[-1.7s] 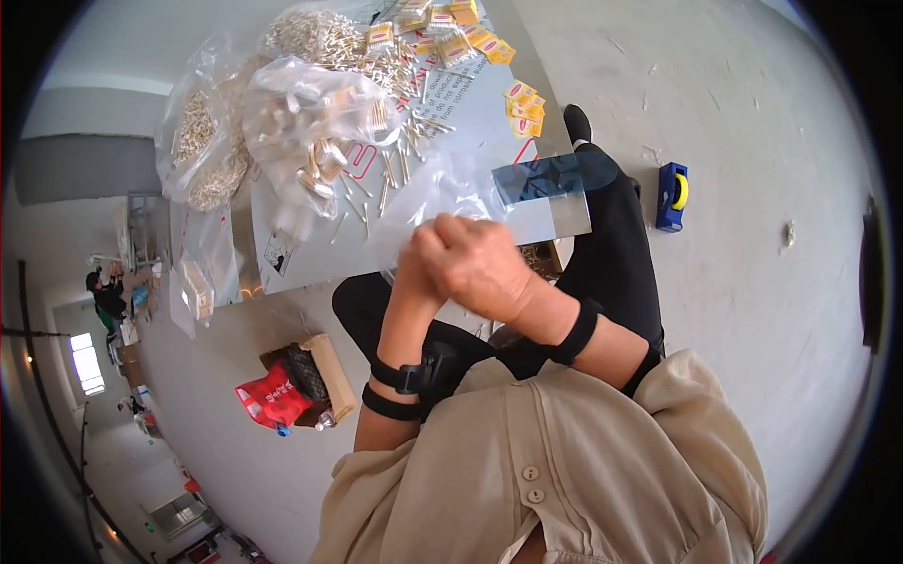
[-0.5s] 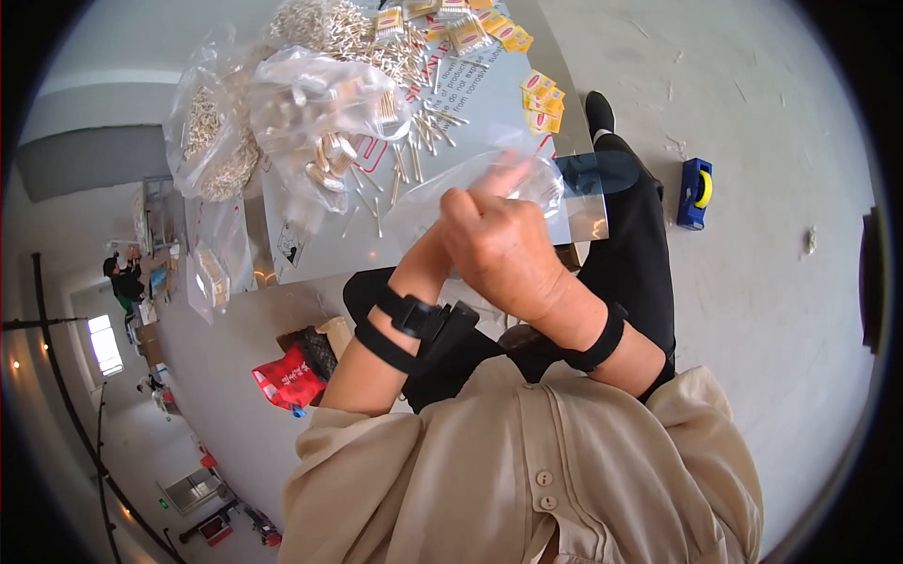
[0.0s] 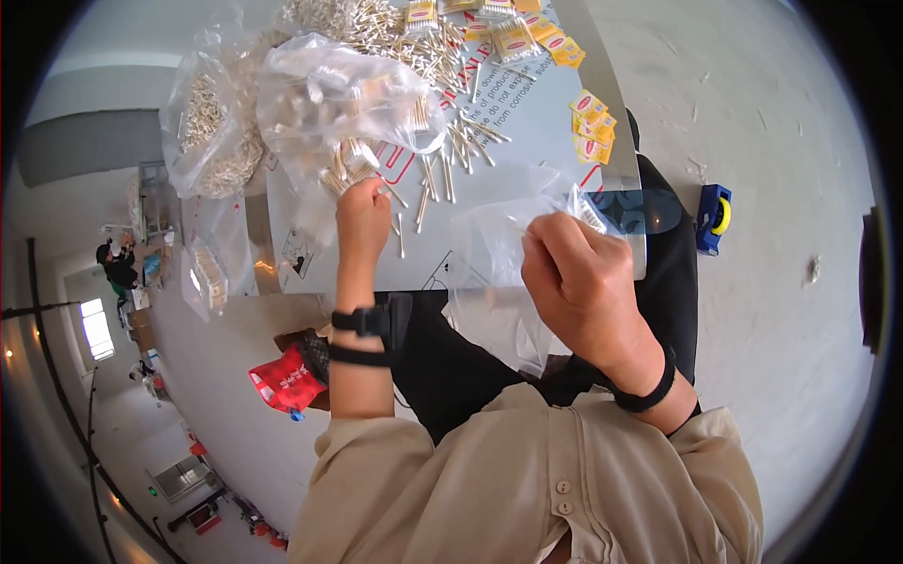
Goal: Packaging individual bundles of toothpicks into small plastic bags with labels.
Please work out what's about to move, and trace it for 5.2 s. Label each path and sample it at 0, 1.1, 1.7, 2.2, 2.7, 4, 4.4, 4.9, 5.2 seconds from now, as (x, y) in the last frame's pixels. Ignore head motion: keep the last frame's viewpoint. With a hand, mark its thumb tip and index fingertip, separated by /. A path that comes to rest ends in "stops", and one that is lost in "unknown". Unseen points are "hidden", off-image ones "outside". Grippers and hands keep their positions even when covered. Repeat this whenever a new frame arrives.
clear zip bag: (515, 261) (519, 281) (554, 256) (565, 254) (515, 240) (507, 257) (497, 253) (518, 260) (527, 254)
small pack of cotton swabs: (587, 211) (587, 211) (587, 211) (587, 211) (587, 211) (587, 211) (587, 211) (597, 255) (592, 242)
small pack of cotton swabs: (353, 166) (428, 273) (489, 267) (559, 236) (552, 204) (509, 224) (511, 232) (535, 235) (534, 229)
left hand: (402, 199)/(396, 195) (421, 302)/(402, 239) (480, 295)/(485, 270) (542, 273)/(545, 241) (547, 233)/(536, 224) (507, 248)/(509, 238) (493, 243)/(486, 246) (545, 278)/(534, 261) (562, 273)/(539, 248)
right hand: (537, 251)/(548, 254) (547, 257)/(561, 251) (507, 322)/(523, 311) (500, 306)/(514, 303) (538, 325)/(551, 322) (539, 292)/(533, 301) (532, 294)/(525, 298) (533, 301)/(524, 303) (540, 307)/(529, 310)

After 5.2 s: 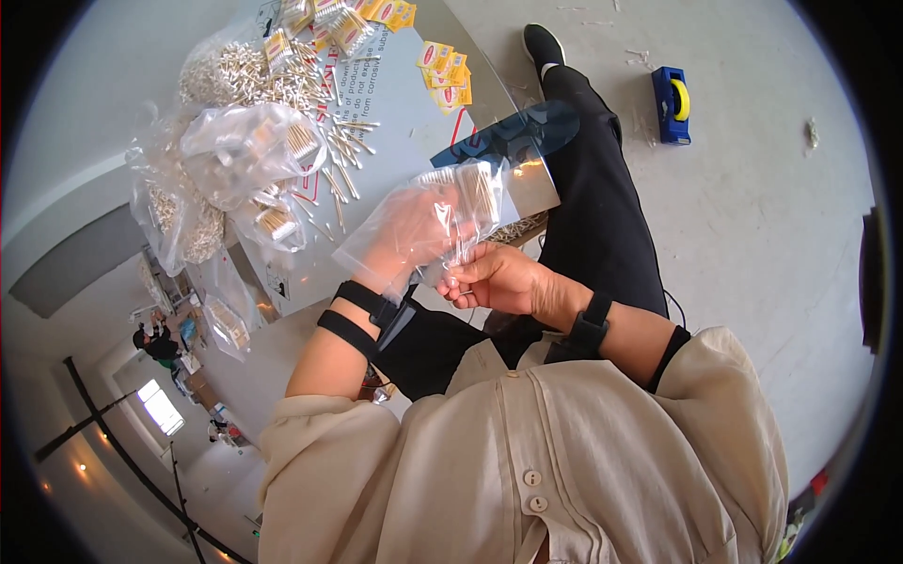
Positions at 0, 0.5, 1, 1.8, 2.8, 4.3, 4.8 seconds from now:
clear zip bag: (426, 223) (429, 217) (432, 208) (438, 203) (467, 207) (431, 214) (437, 209)
small pack of cotton swabs: (478, 189) (480, 179) (479, 169) (478, 161) stops
small pack of cotton swabs: (439, 192) (439, 187) (440, 178) (442, 174) (437, 181) stops
small pack of cotton swabs: hidden hidden hidden hidden (281, 187) (383, 307) (422, 269)
left hand: (475, 225)/(447, 208) (477, 215)/(445, 201) (477, 208)/(447, 199) (448, 200)/(449, 184) (294, 192)/(268, 189) (376, 317)/(368, 314) (424, 278)/(412, 259)
right hand: (449, 269)/(441, 275) (477, 244)/(477, 247) (490, 215)/(481, 228) (494, 206)/(488, 215) (525, 194)/(513, 199) (440, 306)/(441, 255) (444, 285)/(441, 266)

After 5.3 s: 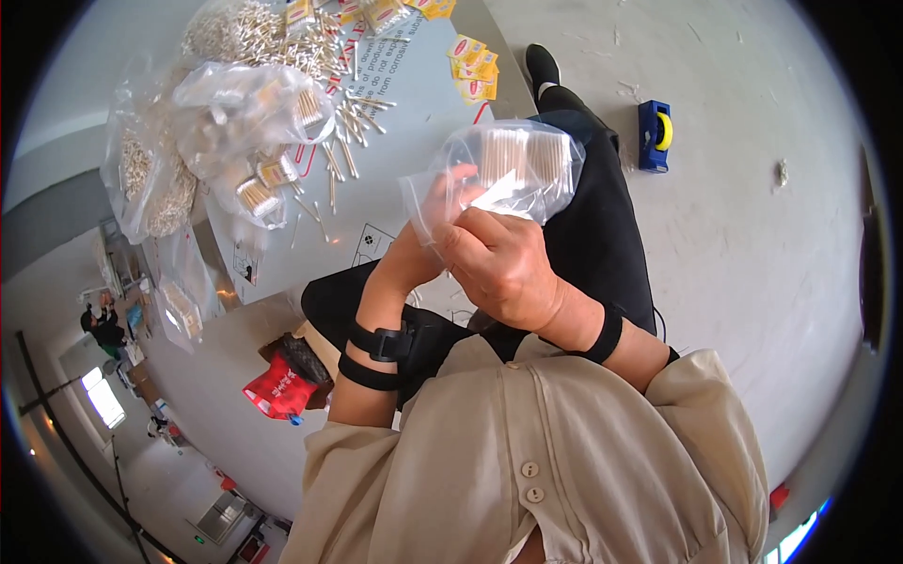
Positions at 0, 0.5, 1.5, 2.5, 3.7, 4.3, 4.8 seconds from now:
clear zip bag: (491, 176) (462, 200) (467, 186) (477, 194) (470, 186) (470, 187) (477, 193)
small pack of cotton swabs: (550, 161) (521, 179) hidden hidden hidden hidden hidden
small pack of cotton swabs: (504, 155) (476, 175) hidden hidden hidden hidden hidden
small pack of cotton swabs: (477, 195) (489, 209) hidden hidden hidden hidden hidden
small pack of cotton swabs: (277, 171) (277, 171) (277, 171) (275, 165) (461, 187) (480, 177) (480, 174)
left hand: (477, 222)/(474, 188) (465, 230)/(475, 191) (498, 160)/(483, 147) (288, 174)/(273, 158) (462, 179)/(468, 169) (470, 174)/(458, 176) (408, 206)/(384, 191)
right hand: (458, 252)/(443, 232) (418, 273)/(410, 258) (531, 185)/(532, 143) (543, 174)/(538, 138) (536, 176)/(532, 140) (533, 192)/(519, 131) (523, 205)/(524, 133)

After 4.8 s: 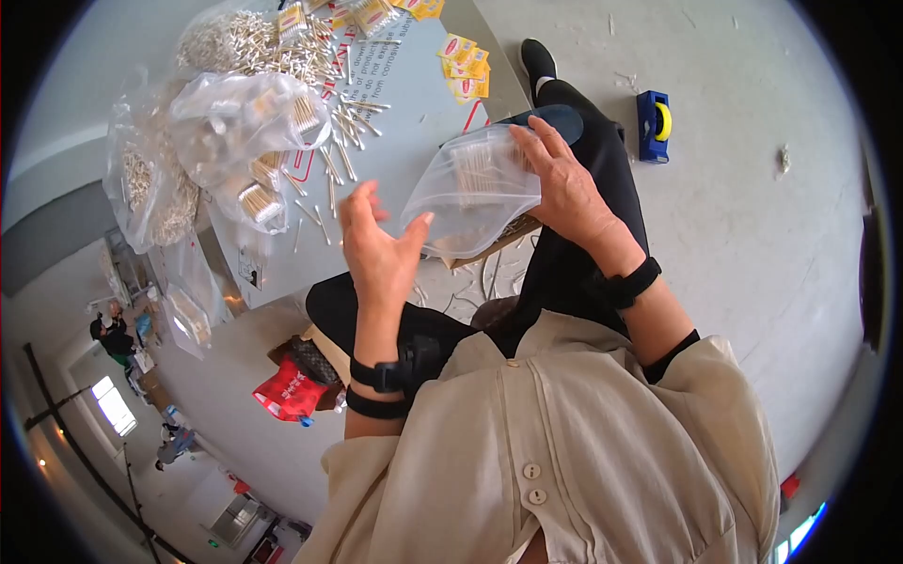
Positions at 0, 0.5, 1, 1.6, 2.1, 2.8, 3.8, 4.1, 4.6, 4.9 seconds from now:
clear zip bag: (473, 190) (503, 187) (516, 181) (519, 205) (466, 167) (492, 184) (417, 178) (431, 181) (438, 162) (458, 175)
left hand: (404, 206)/(380, 193) (436, 195)/(423, 173) (479, 159)/(481, 126) (458, 275)/(486, 256) (487, 191)/(494, 178) (495, 206)/(508, 160) (309, 255)/(287, 204) (472, 196)/(414, 142) (472, 183)/(430, 136) (475, 192)/(433, 137)
right hand: (520, 200)/(517, 129) (523, 220)/(497, 218) (490, 189)/(472, 189) (555, 162)/(579, 124) (506, 177)/(530, 155) (422, 273)/(440, 263) (517, 170)/(472, 109) (514, 167)/(485, 102) (514, 160)/(479, 114) (506, 161)/(473, 111)

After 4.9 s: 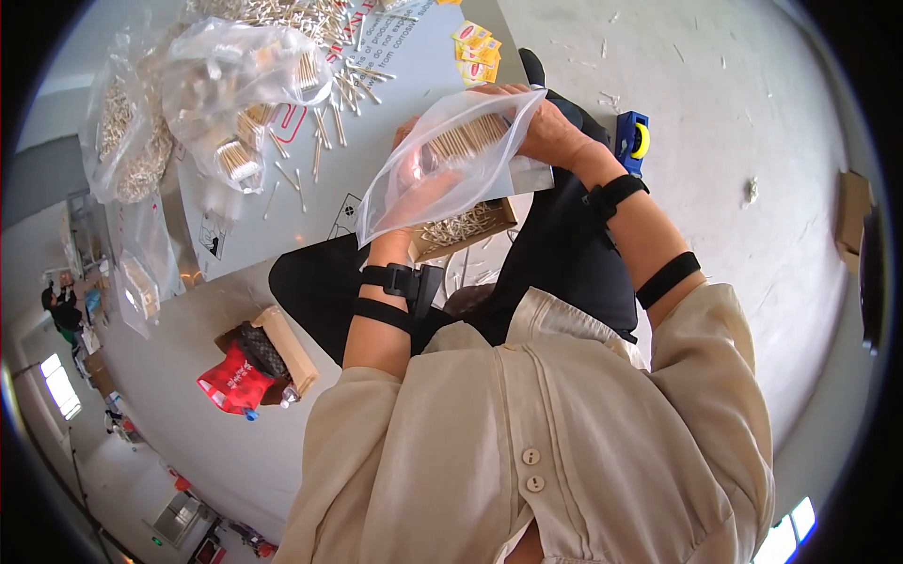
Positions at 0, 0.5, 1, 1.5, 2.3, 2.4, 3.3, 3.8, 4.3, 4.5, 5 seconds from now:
clear zip bag: (449, 155) (451, 151) (438, 102) (449, 152) (428, 123) (426, 114) (429, 106) (438, 116) (440, 126) (448, 128) (453, 151)
left hand: (465, 173)/(430, 115) (465, 171)/(429, 111) (414, 132)/(408, 119) (437, 180)/(413, 115) (438, 148)/(420, 118) (438, 152)/(423, 128) (429, 160)/(412, 129) (422, 159)/(406, 141) (402, 160)/(397, 155) (406, 163)/(398, 148) (362, 167)/(339, 140)
right hand: (496, 149)/(474, 95) (503, 147)/(476, 92) (502, 91)/(493, 77) (499, 166)/(470, 110) (459, 154)/(451, 108) (462, 154)/(454, 108) (488, 158)/(473, 110) (504, 142)/(504, 127) (504, 137)/(494, 129) (507, 145)/(498, 133) (533, 109)/(547, 81)

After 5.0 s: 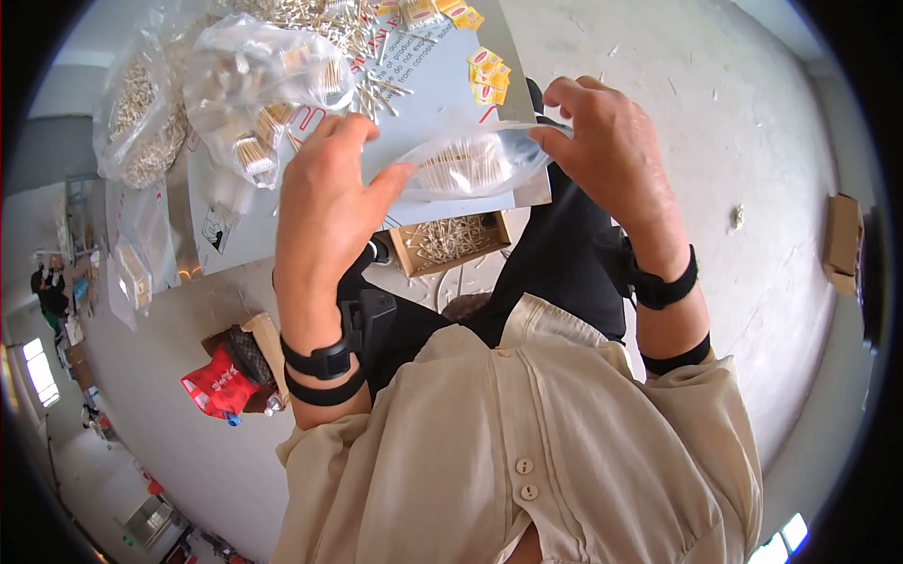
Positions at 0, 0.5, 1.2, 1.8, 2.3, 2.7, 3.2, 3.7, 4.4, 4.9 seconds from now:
clear zip bag: (466, 161) (470, 133) (479, 141) (464, 155) (464, 155) (464, 155) (464, 155) (464, 155) (452, 154) (459, 162)
large plastic bag of swab packs: (265, 79) (265, 79) (258, 74) (270, 78) (279, 51) (265, 44) (275, 61) (272, 53) stops
small pack of cotton swabs: hidden hidden hidden hidden hidden (271, 85) (271, 85) (316, 104) (247, 79) (443, 127)
left hand: (388, 162)/(371, 135) (350, 117)/(341, 121) (290, 102)/(283, 98) (192, 85)/(199, 100) (210, 36)/(224, 29) (173, 32)/(189, 28) (174, 64)/(173, 71) (361, 120)/(329, 127) (282, 130)/(265, 108) (439, 183)/(435, 161)
right hand: (543, 125)/(556, 101) (574, 102)/(576, 94) (568, 99)/(576, 86) (252, 17)/(276, 23) outside outside outside (560, 85)/(567, 76) (522, 136)/(542, 109) (527, 123)/(542, 127)

